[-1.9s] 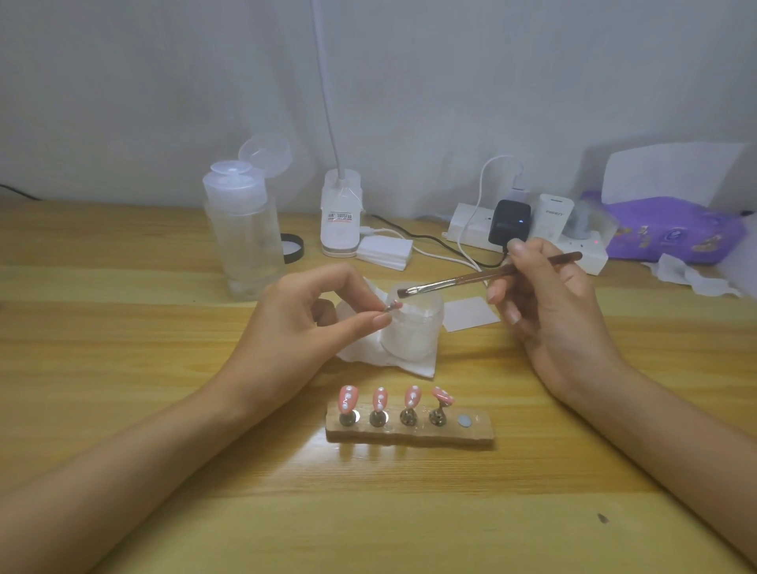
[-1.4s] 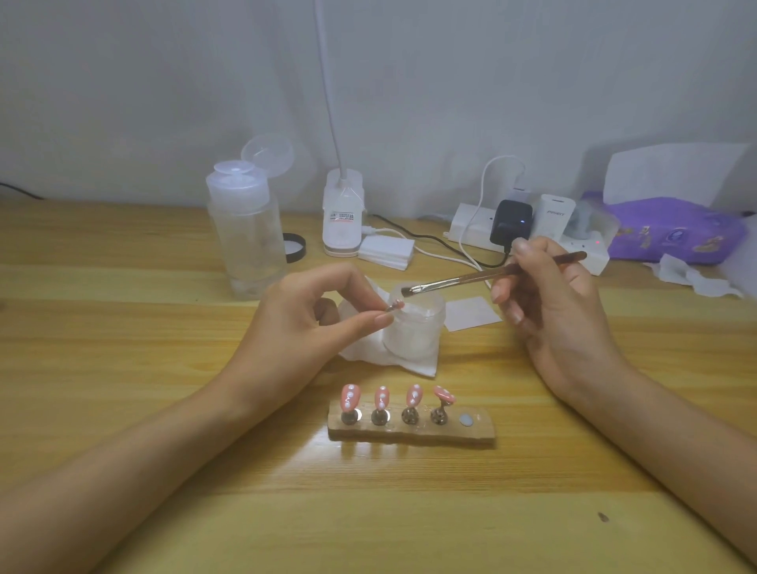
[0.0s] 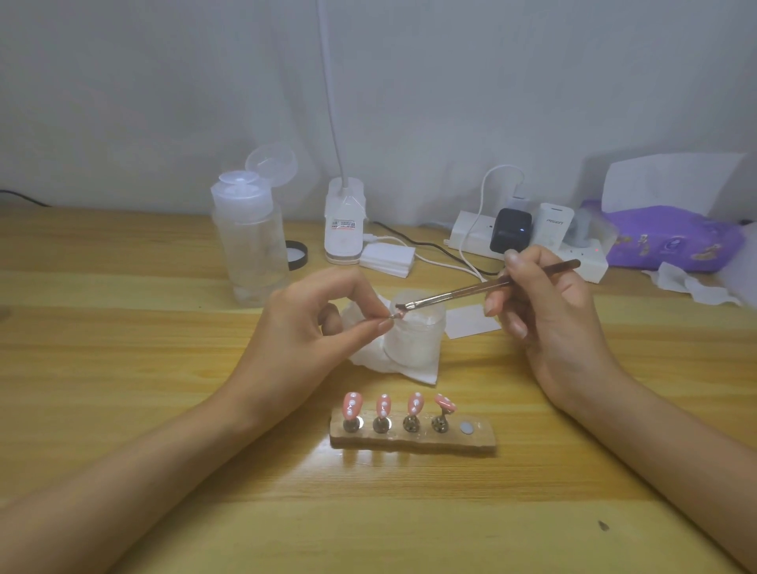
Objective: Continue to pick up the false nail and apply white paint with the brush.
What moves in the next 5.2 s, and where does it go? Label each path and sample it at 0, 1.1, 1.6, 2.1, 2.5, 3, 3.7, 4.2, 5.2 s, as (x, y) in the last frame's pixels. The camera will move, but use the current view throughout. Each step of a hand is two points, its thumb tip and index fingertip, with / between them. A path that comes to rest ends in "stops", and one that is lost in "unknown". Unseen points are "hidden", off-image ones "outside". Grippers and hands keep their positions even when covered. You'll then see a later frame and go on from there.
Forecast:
brown-handled nail brush: (488, 285) (492, 287) (490, 286) (489, 286) (494, 281) (495, 283) (489, 286) (546, 270) (514, 248)
left hand: (390, 324)/(377, 327) (388, 324)/(378, 327) (388, 323)/(379, 326) (387, 323)/(378, 326) (388, 324)/(375, 326) (389, 325)/(379, 327) (389, 324)/(376, 332) (389, 324)/(378, 331) (390, 309)/(388, 313)
right hand: (509, 247)/(519, 276) (509, 250)/(519, 279) (508, 248)/(517, 279) (511, 247)/(517, 277) (518, 241)/(522, 272) (517, 244)/(523, 274) (511, 243)/(519, 274) (556, 227)/(573, 263) (493, 260)/(493, 259)

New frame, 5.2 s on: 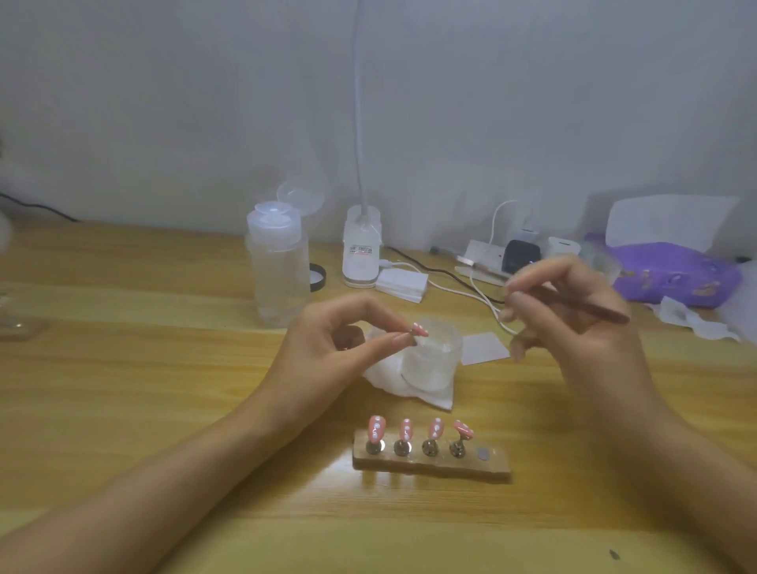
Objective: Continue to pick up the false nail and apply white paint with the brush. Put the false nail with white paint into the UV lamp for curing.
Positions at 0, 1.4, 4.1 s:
brown-handled nail brush: (530, 285) (539, 399) (521, 413)
pink dotted false nail on metal stand: (419, 330) (497, 448) outside
cardboard holder with pink false nails: (432, 457) (432, 457) outside
left hand: (414, 337)/(411, 341) (353, 282)/(383, 341) (754, 446)/(720, 431)
right hand: (511, 295)/(511, 295) (492, 450)/(498, 445) outside

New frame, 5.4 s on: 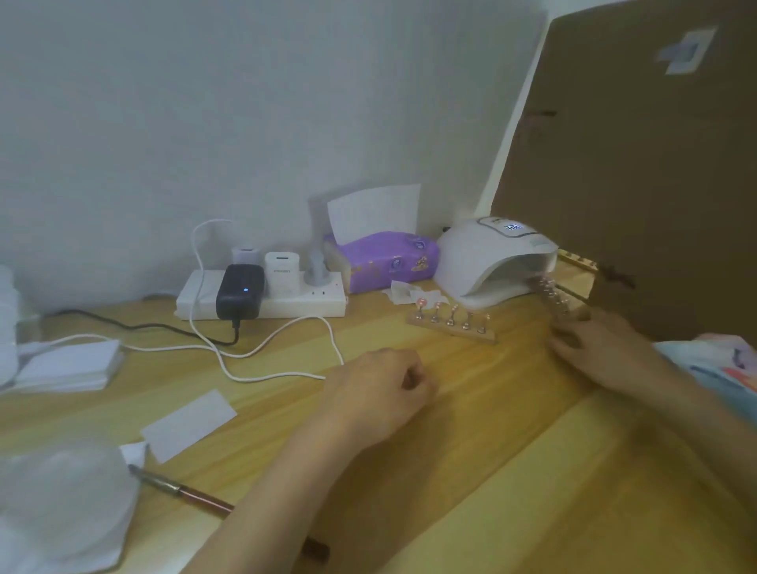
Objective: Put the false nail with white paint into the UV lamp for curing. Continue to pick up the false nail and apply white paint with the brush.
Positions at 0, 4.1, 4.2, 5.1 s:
left hand: (436, 373)/(419, 385) (440, 389)/(423, 391) (445, 412)/(423, 391) unknown

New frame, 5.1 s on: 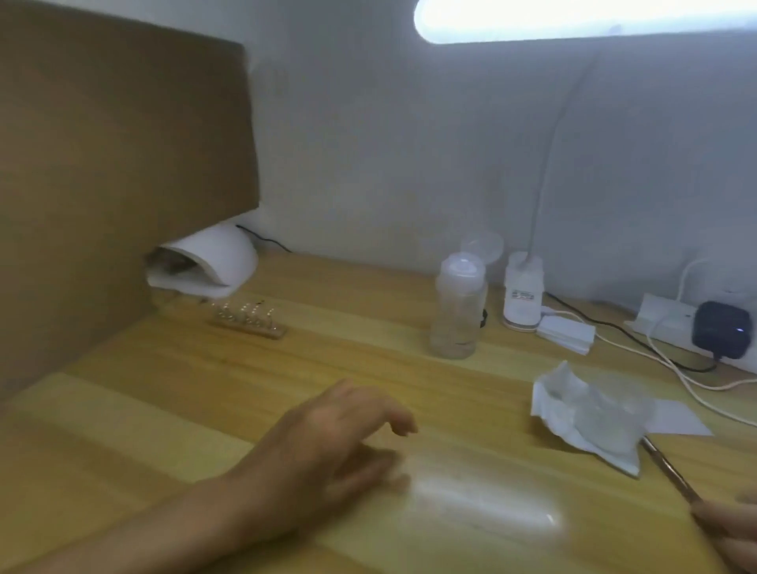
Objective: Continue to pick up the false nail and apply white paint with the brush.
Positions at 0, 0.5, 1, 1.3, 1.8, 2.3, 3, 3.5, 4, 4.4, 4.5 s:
brown-handled nail brush: hidden hidden outside outside outside (738, 380) (681, 367) (714, 375) (716, 380) (702, 384) (712, 382)
cardboard holder with pink false nails: (248, 324) (325, 369) (456, 444) (590, 521) (659, 536) stops
pink dotted false nail on metal stand: (224, 309) (311, 355) (441, 424) (479, 441) (580, 485) (594, 494) (621, 356) (593, 367) (598, 389) stops

